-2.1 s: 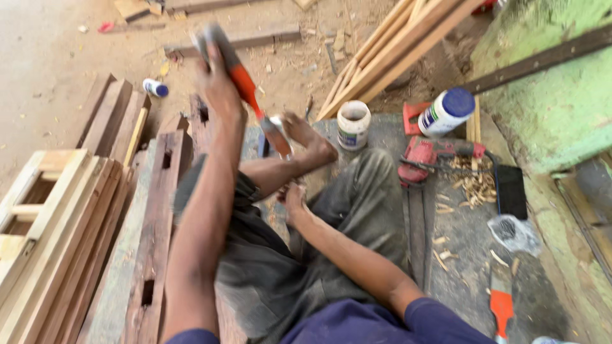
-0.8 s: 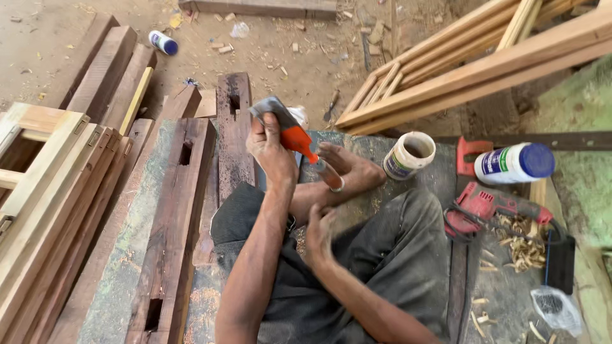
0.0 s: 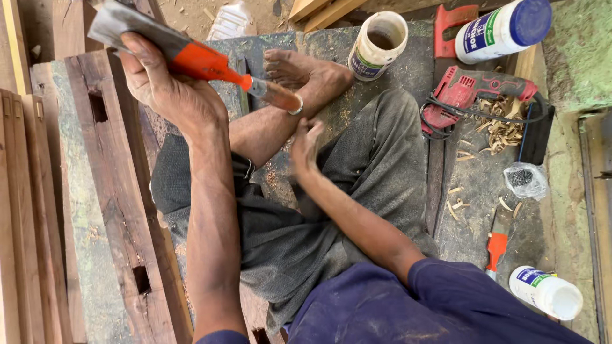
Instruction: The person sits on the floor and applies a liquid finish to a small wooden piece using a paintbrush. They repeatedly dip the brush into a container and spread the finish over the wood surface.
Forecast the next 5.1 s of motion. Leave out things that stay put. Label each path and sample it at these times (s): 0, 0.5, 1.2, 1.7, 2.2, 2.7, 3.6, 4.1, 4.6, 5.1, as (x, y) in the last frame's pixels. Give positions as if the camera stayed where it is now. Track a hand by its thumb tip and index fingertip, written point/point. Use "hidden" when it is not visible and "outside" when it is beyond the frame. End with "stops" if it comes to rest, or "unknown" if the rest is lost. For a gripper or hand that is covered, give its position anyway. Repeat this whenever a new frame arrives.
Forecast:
wide orange chisel with wooden handle: (206, 63) (212, 75) (210, 70) (210, 68) (204, 76) (174, 95) (184, 101) (178, 104) (174, 101) (167, 107)
left hand: (137, 57)/(162, 68) (142, 59)/(164, 68) (139, 57)/(161, 50) (130, 60)/(155, 58) (132, 73)/(131, 45) (114, 100)/(137, 89) (126, 105)/(148, 95) (120, 107)/(147, 93) (112, 115)/(125, 103) (108, 121)/(133, 109)
right hand: (305, 118)/(308, 123) (310, 129)/(307, 131) (306, 137)/(300, 134) (321, 123)/(315, 120) (331, 116)/(325, 114) (308, 129)/(316, 125) (315, 152)/(307, 149) (323, 145)/(317, 144) (297, 157)/(293, 151) (258, 201)/(250, 175)

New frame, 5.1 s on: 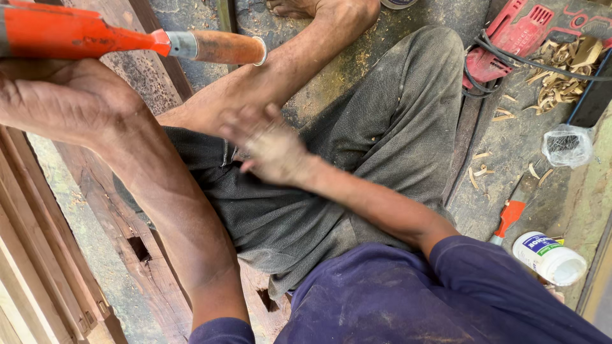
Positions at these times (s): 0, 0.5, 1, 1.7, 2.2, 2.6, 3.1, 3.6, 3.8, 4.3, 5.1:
wide orange chisel with wooden handle: (84, 34) (92, 20) (71, 79) (79, 72) (86, 70) (104, 63) (32, 98) (159, 120) (174, 115) (214, 89) (218, 73)
left hand: outside/(25, 41) outside outside outside outside outside outside (75, 113)/(91, 103) (91, 97)/(108, 91) (147, 56)/(161, 50) (114, 31)/(157, 67)
right hand: (242, 160)/(229, 131) (273, 124)/(281, 100) (270, 130)/(279, 119) (289, 109)/(283, 104) (273, 120)/(264, 115) (304, 83)/(297, 81) (313, 89)/(313, 83) (326, 86)/(323, 78) (279, 71)/(274, 60) (214, 101)/(215, 98) (221, 69)/(213, 66)

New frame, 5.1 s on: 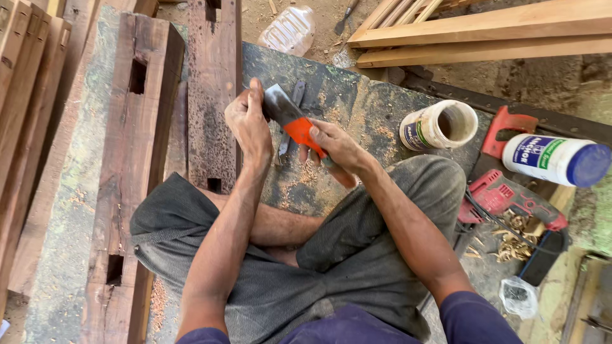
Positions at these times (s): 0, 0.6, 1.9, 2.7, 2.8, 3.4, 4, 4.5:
wide orange chisel with wooden handle: (303, 133) (333, 142) (336, 126) (330, 154) (335, 141) (337, 141) (335, 133) (334, 143)
left hand: (255, 83)/(263, 112) (322, 152)/(303, 119) (331, 153)/(309, 103) (327, 181)/(300, 135) (333, 164)/(308, 117) (334, 164)/(309, 118) (335, 164)/(310, 113) (336, 167)/(310, 120)
right hand: (310, 132)/(297, 126) (322, 154)/(322, 130) (331, 139)/(325, 117) (328, 162)/(314, 141) (334, 153)/(320, 133) (330, 144)/(324, 136) (330, 140)/(323, 124) (331, 153)/(323, 142)

